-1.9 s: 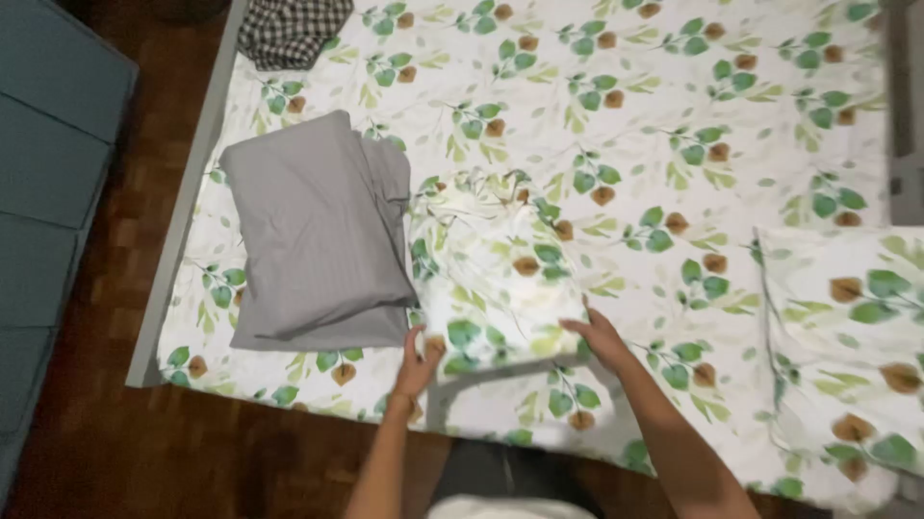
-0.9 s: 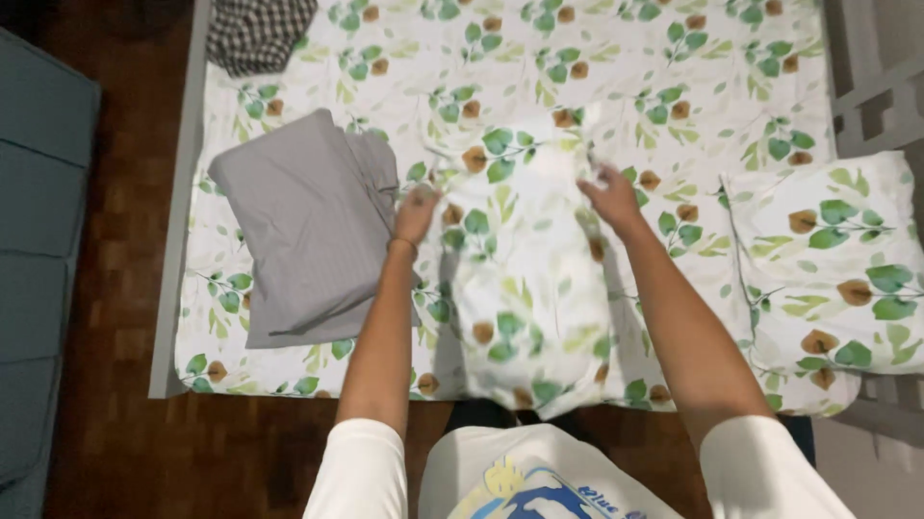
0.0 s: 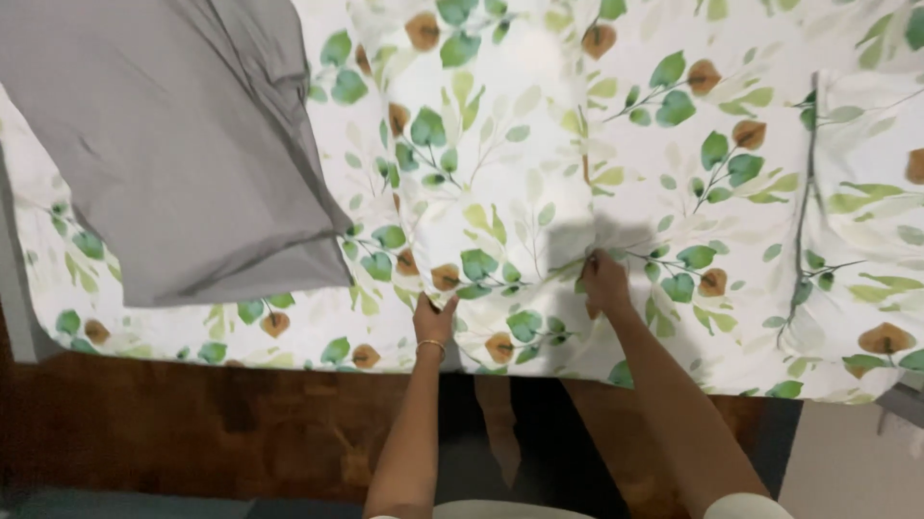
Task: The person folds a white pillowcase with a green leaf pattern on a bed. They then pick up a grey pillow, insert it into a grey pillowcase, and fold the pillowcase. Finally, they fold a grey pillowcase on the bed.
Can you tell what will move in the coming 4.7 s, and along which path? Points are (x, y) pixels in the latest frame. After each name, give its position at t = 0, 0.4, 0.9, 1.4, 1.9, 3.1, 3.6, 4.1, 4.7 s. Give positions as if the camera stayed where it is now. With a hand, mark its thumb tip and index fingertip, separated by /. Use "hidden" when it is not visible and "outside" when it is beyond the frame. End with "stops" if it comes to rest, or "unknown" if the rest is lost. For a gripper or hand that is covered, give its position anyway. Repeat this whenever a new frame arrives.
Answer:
pillow in white leaf-pattern pillowcase: (494, 151) (493, 166) (473, 145) (471, 156) (480, 146) (429, 128) (424, 125) (434, 123) (423, 110)
left hand: (457, 297)/(436, 296) (448, 299)/(415, 286) (421, 259)/(414, 254) (409, 295)/(413, 305) (437, 249)/(445, 269) (431, 264)/(447, 276) (445, 274)/(454, 288) (448, 267)/(463, 278) (392, 228)/(424, 227)
right hand: (587, 268)/(588, 262) (605, 274)/(603, 269) (548, 220)/(557, 205) (568, 264)/(577, 269) (544, 233)/(554, 218) (572, 83)/(578, 93) (583, 112)/(591, 122) (548, 113)/(544, 140) (536, 59)/(524, 82)

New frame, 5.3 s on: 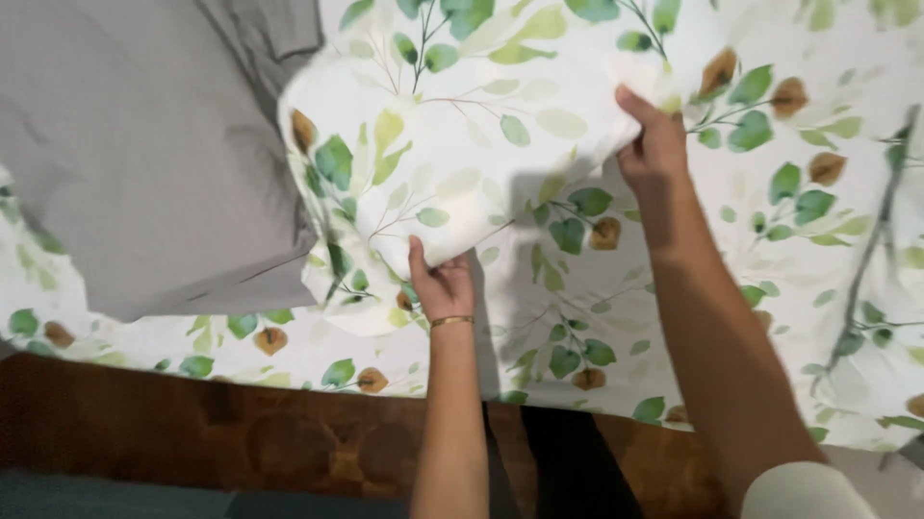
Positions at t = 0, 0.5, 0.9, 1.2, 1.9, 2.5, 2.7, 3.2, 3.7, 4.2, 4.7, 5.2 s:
pillow in white leaf-pattern pillowcase: (484, 101) (508, 114) (511, 120) (505, 117) (514, 108) (597, 139) (596, 134) (596, 159) (606, 166) (605, 156) (625, 156) (600, 150)
left hand: (413, 242)/(424, 231) (444, 241)/(454, 234) (447, 250)/(457, 239) (446, 256)/(457, 247) (401, 214)/(392, 214) (469, 199)/(448, 197) (475, 211)/(456, 207) (480, 231)/(457, 206) (473, 249)/(457, 223) (494, 184)/(456, 183) (461, 160)/(494, 153) (445, 165)/(437, 195)
right hand: (627, 97)/(633, 81) (704, 106)/(678, 111) (724, 103)/(727, 118) (744, 58)/(738, 101) (514, 209)/(530, 204) (624, 233)/(647, 194) (632, 213)/(682, 196) (610, 300)/(615, 288) (636, 320)/(653, 309) (690, 260)/(672, 248) (760, 247)/(722, 233) (698, 235)/(641, 243)

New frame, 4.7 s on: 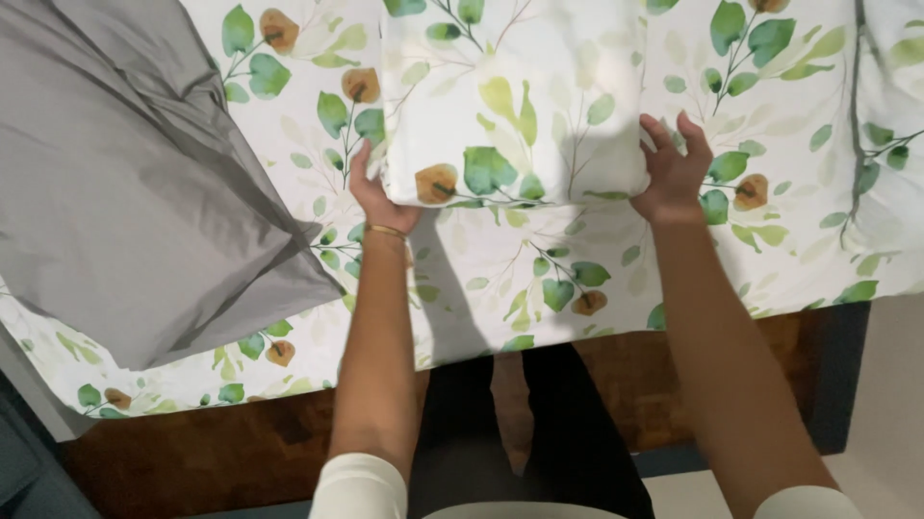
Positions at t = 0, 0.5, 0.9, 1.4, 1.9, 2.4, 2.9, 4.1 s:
pillow in white leaf-pattern pillowcase: (513, 79) (504, 83) (521, 85) (518, 92) (522, 86) (455, 73) (536, 129) (530, 129)
left hand: (358, 145)/(396, 127) (355, 155)/(374, 186) (445, 168)/(464, 174) (452, 177)/(456, 195) (414, 167)/(410, 179) (481, 165)/(373, 152) (636, 265)/(628, 236) (384, 241)/(370, 241)
right hand: (687, 120)/(650, 120) (635, 131)/(592, 162) (644, 84)/(602, 96) (624, 167)/(638, 161) (564, 195)/(563, 146) (489, 181)/(522, 121) (631, 228)/(656, 197) (548, 283)/(534, 269)

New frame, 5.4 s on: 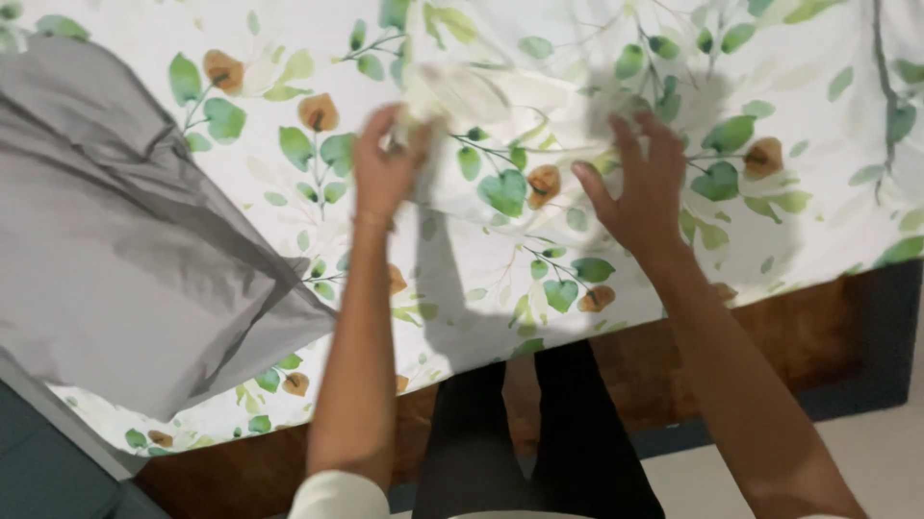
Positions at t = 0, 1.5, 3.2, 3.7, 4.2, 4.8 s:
pillow in white leaf-pattern pillowcase: (534, 89) (558, 92) (561, 108) (574, 106) (569, 101) (576, 111)
left hand: (436, 130)/(408, 102) (453, 147)/(432, 139) (402, 76)/(395, 59) outside outside outside/(436, 3)
right hand: (573, 168)/(613, 117) (464, 241)/(478, 165) (504, 287)/(498, 271) (511, 275)/(514, 260) (540, 244)/(543, 242) (518, 240)/(527, 238)

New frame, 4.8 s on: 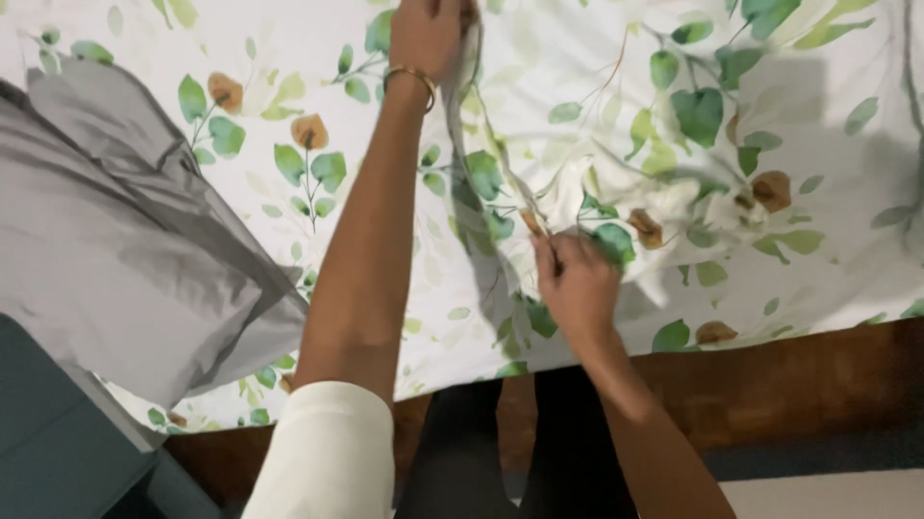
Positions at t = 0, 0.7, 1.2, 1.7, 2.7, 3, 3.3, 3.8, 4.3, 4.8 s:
pillow in white leaf-pattern pillowcase: (599, 115) (606, 124) (604, 133) (598, 113) stops
left hand: outside/(459, 9) (491, 92)/(488, 51) (502, 82)/(508, 33) unknown
right hand: (537, 246)/(546, 244) (603, 312)/(595, 304) (571, 357)/(533, 330) (524, 157)/(549, 140) (742, 177)/(747, 123) (768, 113)/(763, 105) (764, 97)/(759, 95) (700, 214)/(732, 225) (707, 184)/(742, 172) (776, 140)/(788, 144)

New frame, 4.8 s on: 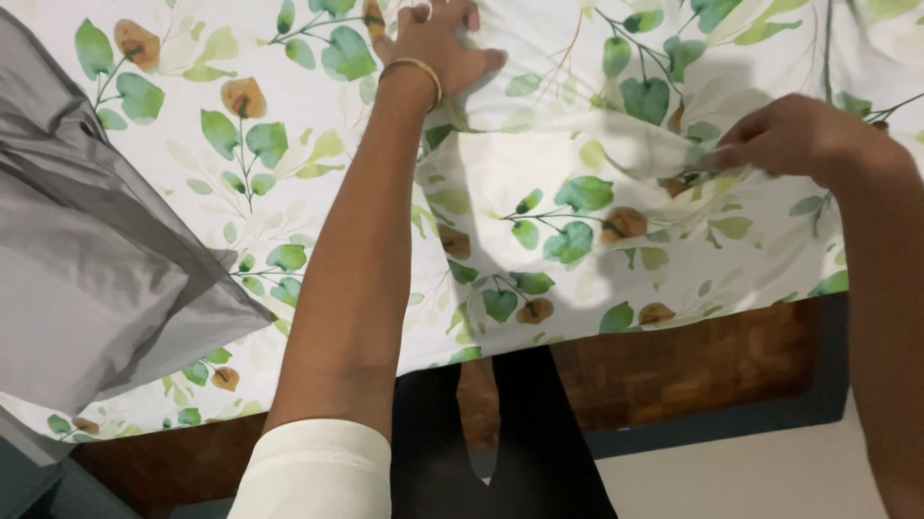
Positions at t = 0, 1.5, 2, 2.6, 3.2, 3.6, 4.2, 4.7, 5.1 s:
pillow in white leaf-pattern pillowcase: (563, 104) (569, 107) (587, 116) (569, 125) (552, 130) (548, 127) (554, 114) (553, 110) (540, 90)
right hand: (723, 139)/(733, 143) (688, 114)/(670, 82) (712, 170)/(717, 144) (694, 124)/(716, 62) (674, 133)/(694, 112) (681, 92)/(685, 78) (575, 132)/(606, 88) (589, 139)/(617, 85) (611, 131)/(614, 90)

